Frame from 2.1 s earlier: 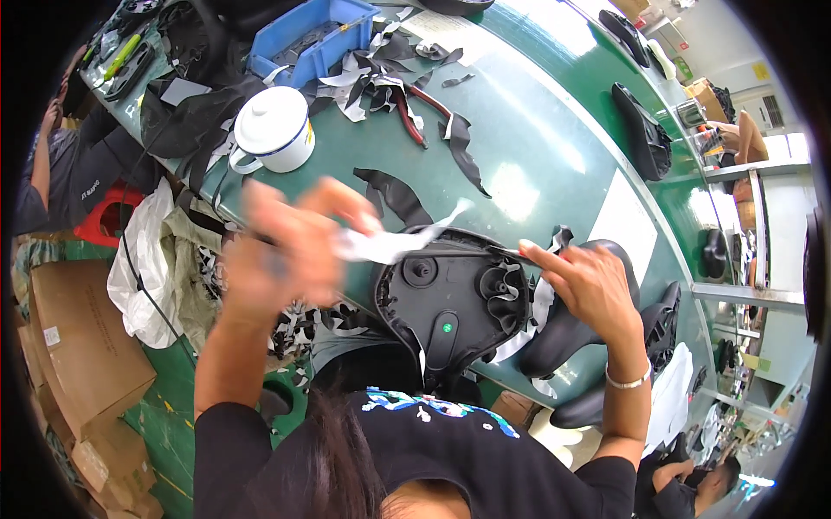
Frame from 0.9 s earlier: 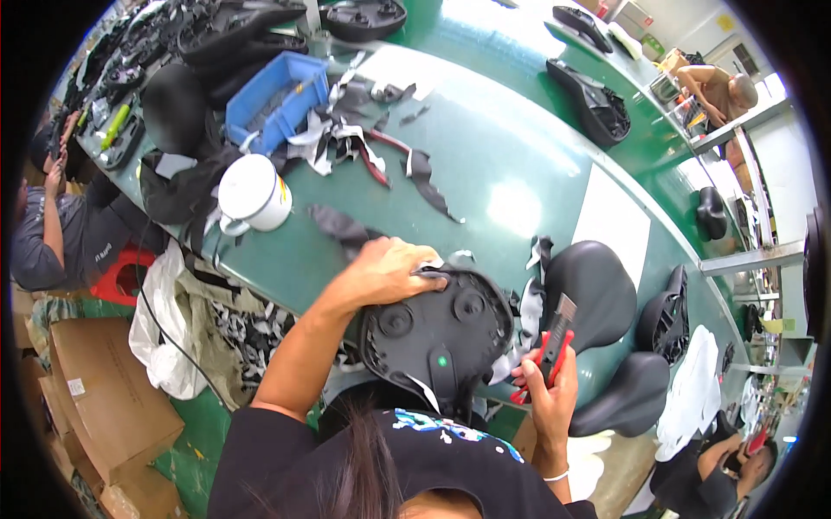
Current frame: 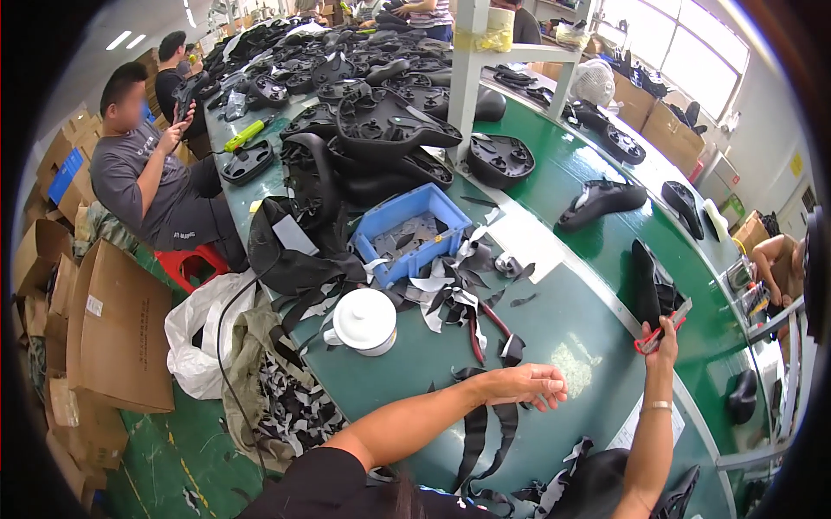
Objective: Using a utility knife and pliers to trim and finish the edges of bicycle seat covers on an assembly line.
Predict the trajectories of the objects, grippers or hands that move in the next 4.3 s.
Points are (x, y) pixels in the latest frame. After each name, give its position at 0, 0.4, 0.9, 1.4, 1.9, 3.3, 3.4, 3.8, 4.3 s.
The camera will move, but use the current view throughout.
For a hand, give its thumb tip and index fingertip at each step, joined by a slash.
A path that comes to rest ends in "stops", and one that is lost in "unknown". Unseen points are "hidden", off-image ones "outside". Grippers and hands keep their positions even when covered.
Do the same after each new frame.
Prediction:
red utility knife: (662, 330) (523, 495) (544, 501) (507, 503) (560, 464) (532, 469) (543, 453) (545, 491) (561, 468)
black bicycle saddle: (653, 288) (539, 426) (464, 450) (466, 456) (450, 463) (474, 445) (480, 463) (480, 490) (490, 443)
black and white trim strip: hidden hidden hidden hidden hidden (487, 380) (448, 440) (194, 327) hidden
left hand: (557, 382)/(563, 391) (546, 378)/(546, 379) (486, 406)/(485, 397) (481, 408)/(469, 410) (440, 419)/(429, 395) (491, 352)/(502, 371) (464, 391)/(483, 419) (299, 307)/(306, 351) (474, 448)/(472, 408)
right hand: (662, 317)/(663, 315) (504, 494)/(516, 478) (530, 513)/(558, 488) outside/(517, 498) (539, 478)/(572, 455) (532, 496)/(541, 468) (556, 476)/(550, 451) (546, 517)/(555, 487) (546, 492)/(562, 463)

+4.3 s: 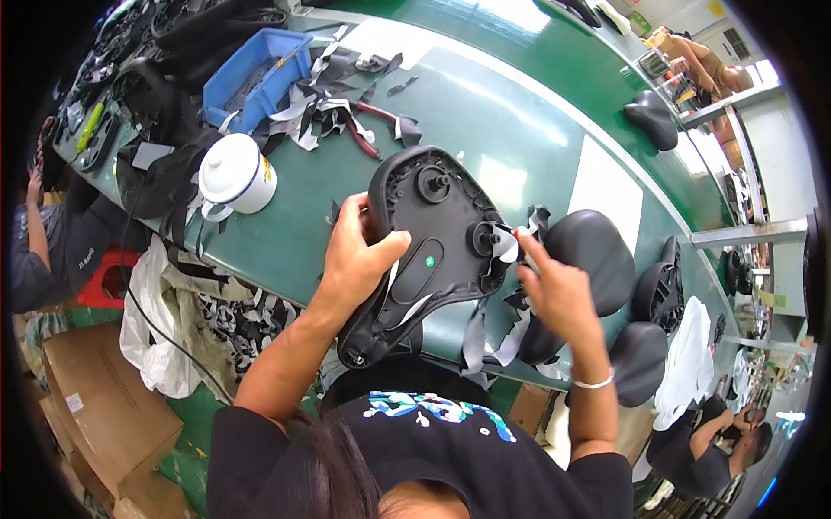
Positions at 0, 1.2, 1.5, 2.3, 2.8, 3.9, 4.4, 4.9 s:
red utility knife: (522, 247) (616, 158) (621, 112) (607, 162) (520, 268) (478, 269) (489, 241) (483, 279)
black bicycle saddle: (428, 247) (445, 149) (473, 12) stops
black bicycle saddle: (652, 119) (652, 119) (652, 119) (583, 98) (442, 254) (382, 297) (383, 291) (391, 290)
black and white trim strip: hidden hidden hidden hidden hidden hidden (450, 227) (437, 181)
left hand: (406, 251)/(385, 210) (416, 120)/(434, 116) (512, 191)/(514, 169) (522, 181)/(518, 124) (401, 178)/(404, 178) (341, 239)/(340, 227) (450, 248)/(441, 233) (448, 208)/(444, 237)
right hand: (520, 281)/(520, 240) (597, 169)/(605, 162) (607, 103)/(612, 103) (598, 164)/(582, 148) (513, 281)/(522, 247) (468, 296)/(488, 250) (482, 277)/(503, 227) (490, 306)/(494, 260)

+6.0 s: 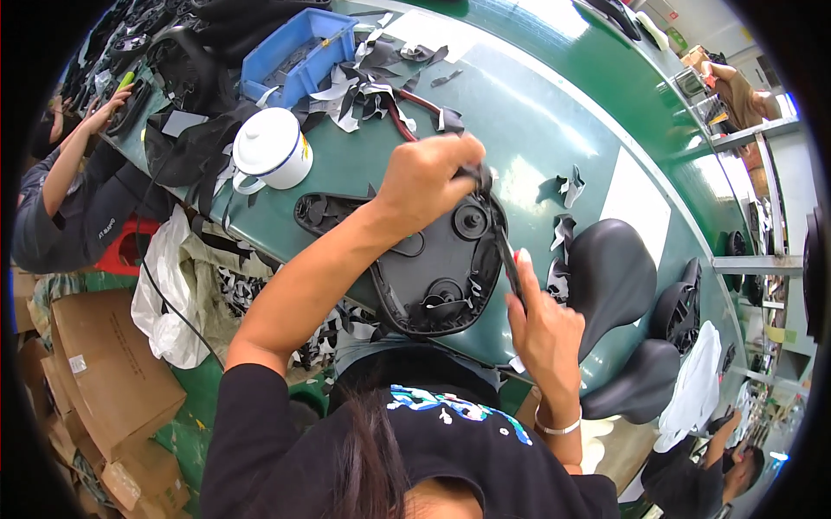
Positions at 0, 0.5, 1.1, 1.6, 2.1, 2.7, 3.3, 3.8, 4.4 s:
red utility knife: (510, 266) (505, 234) (551, 293) (554, 346) (602, 356) (644, 297) (561, 290) (536, 270) (535, 241)
black bicycle saddle: (426, 259) (468, 297) (457, 310) (620, 86) stops
black bicycle saddle: (609, 275) (609, 275) (609, 275) (609, 275) (609, 275) (591, 262) (490, 252) (464, 242) (438, 273)
black and white trim strip: (478, 176) (383, 294) (501, 257) (406, 262) (471, 182) hidden hidden hidden hidden
left hand: (470, 172)/(470, 164) (405, 265)/(438, 291) (483, 256)/(466, 249) (442, 157)/(420, 157) (560, 209)/(558, 186) (507, 282)/(506, 243) (455, 197)/(442, 201) (485, 177)/(477, 178) (406, 225)/(389, 200)
right hand: (510, 302)/(523, 256) (543, 250)/(514, 222) (562, 321)/(556, 276) (549, 364)/(570, 333) (606, 352)/(604, 332) (629, 302)/(646, 290) (550, 299)/(564, 279) (541, 314)/(542, 271) (525, 265)/(544, 225)

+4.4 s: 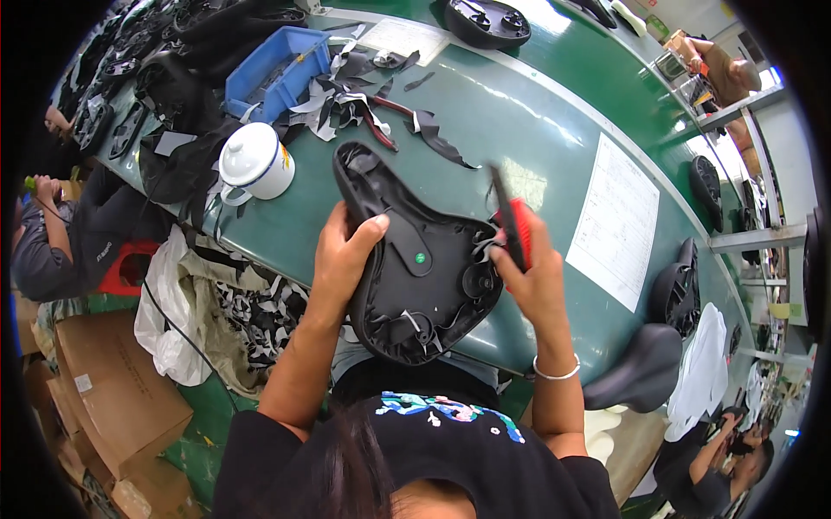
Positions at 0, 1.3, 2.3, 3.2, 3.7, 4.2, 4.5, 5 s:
red utility knife: (512, 227) (537, 279) (513, 289) (521, 295) (518, 366) (594, 297) (638, 248) (644, 123)
black bicycle saddle: (415, 266) (420, 297) (428, 270) (437, 320) (445, 313) (442, 291) (529, 0) (529, 0)
black bicycle saddle: (705, 192) (705, 192) (705, 192) (705, 192) (705, 192) (705, 192) (705, 192) (654, 111)
black and white trim strip: hidden hidden (468, 214) (484, 272) (394, 208) hidden hidden hidden
left hand: (379, 220)/(365, 200) (436, 232)/(416, 232) (471, 214)/(467, 212) (477, 274)/(453, 267) (248, 132)/(304, 165) (432, 207)/(418, 216) (496, 246)/(491, 235) (493, 158)/(483, 170)
right hand: (504, 252)/(519, 210) (508, 305)/(536, 262) (519, 313)/(522, 269) (543, 329)/(536, 285) (512, 387)/(533, 348) (577, 307)/(600, 281) (621, 242)/(635, 231) (629, 112)/(638, 114)

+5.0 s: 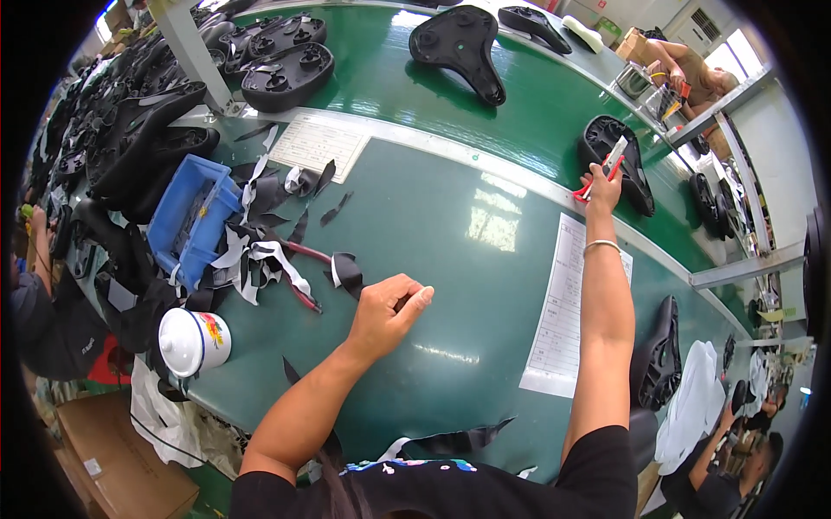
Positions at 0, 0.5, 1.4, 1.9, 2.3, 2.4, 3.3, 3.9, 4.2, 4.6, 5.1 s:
red utility knife: (605, 169) (508, 379) (509, 417) (469, 392) (473, 420) (473, 433) (473, 369) (501, 425) (501, 453) (515, 468) (641, 455)
black bicycle saddle: (617, 158) (421, 401) (359, 458) (368, 462) (379, 479) (380, 482) (396, 484) (401, 477) (413, 474) (548, 214) (548, 214)
black bicycle saddle: (643, 439) (643, 439) (643, 439) (643, 439) (643, 439) (643, 439) (643, 439) (643, 439) (643, 439) (643, 439) (604, 434)
black and white trim strip: hidden hidden hidden hidden (438, 410) (413, 391) (325, 418) (406, 427) (414, 390) (341, 299) hidden
left hand: (425, 292)/(417, 302) (415, 321)/(415, 293) (341, 407)/(331, 366) (430, 417)/(421, 404) (431, 410)/(412, 421) (409, 397)/(397, 418) (311, 409)/(365, 422) (429, 437)/(434, 420) (360, 286)/(381, 331) (344, 386)/(337, 352) (419, 423)/(407, 405)
right hand: (586, 160)/(597, 158) (494, 397)/(502, 365) (475, 439)/(502, 407) (462, 415)/(483, 375) (480, 446)/(476, 418) (479, 456)/(481, 429) (501, 385)/(474, 361) (512, 442)/(501, 408) (504, 472)/(508, 442) (503, 485)/(525, 455) (640, 445)/(652, 430)

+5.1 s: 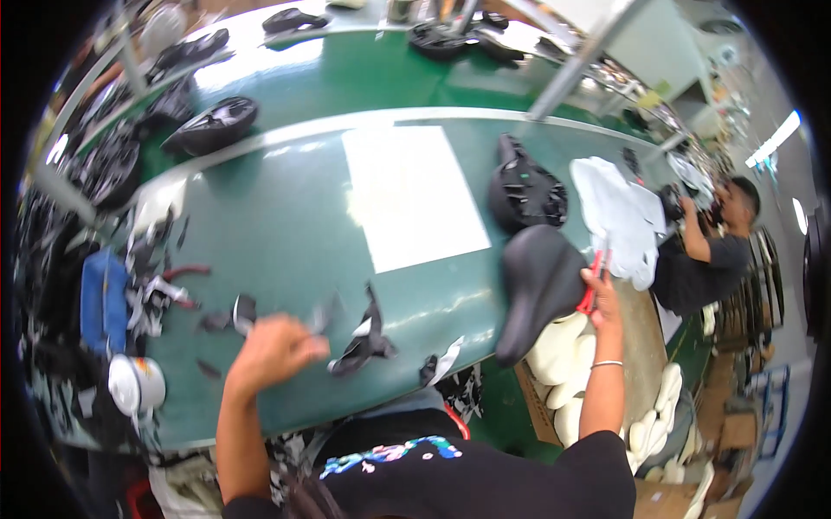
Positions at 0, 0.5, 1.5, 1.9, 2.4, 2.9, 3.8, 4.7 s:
red utility knife: (595, 283) (412, 240) (352, 277) (349, 271) (331, 280) (333, 279) (345, 315) (331, 288)
black bicycle saddle: (538, 285) (293, 288) (276, 343) (273, 348) (283, 360) (279, 361) (248, 357) (275, 388)
left hand: (308, 351)/(299, 345) (275, 325)/(255, 278) (192, 353)/(211, 331) (195, 328)/(220, 303) (247, 314)/(274, 292) (318, 286)/(342, 277) (226, 314)/(233, 305) (271, 372)/(233, 344)
right hand: (582, 272)/(590, 255) (383, 292)/(378, 217) (342, 310)/(337, 279) (327, 298)/(327, 284) (313, 313)/(324, 291) (315, 310)/(329, 291) (374, 330)/(325, 316) (323, 328)/(317, 283)

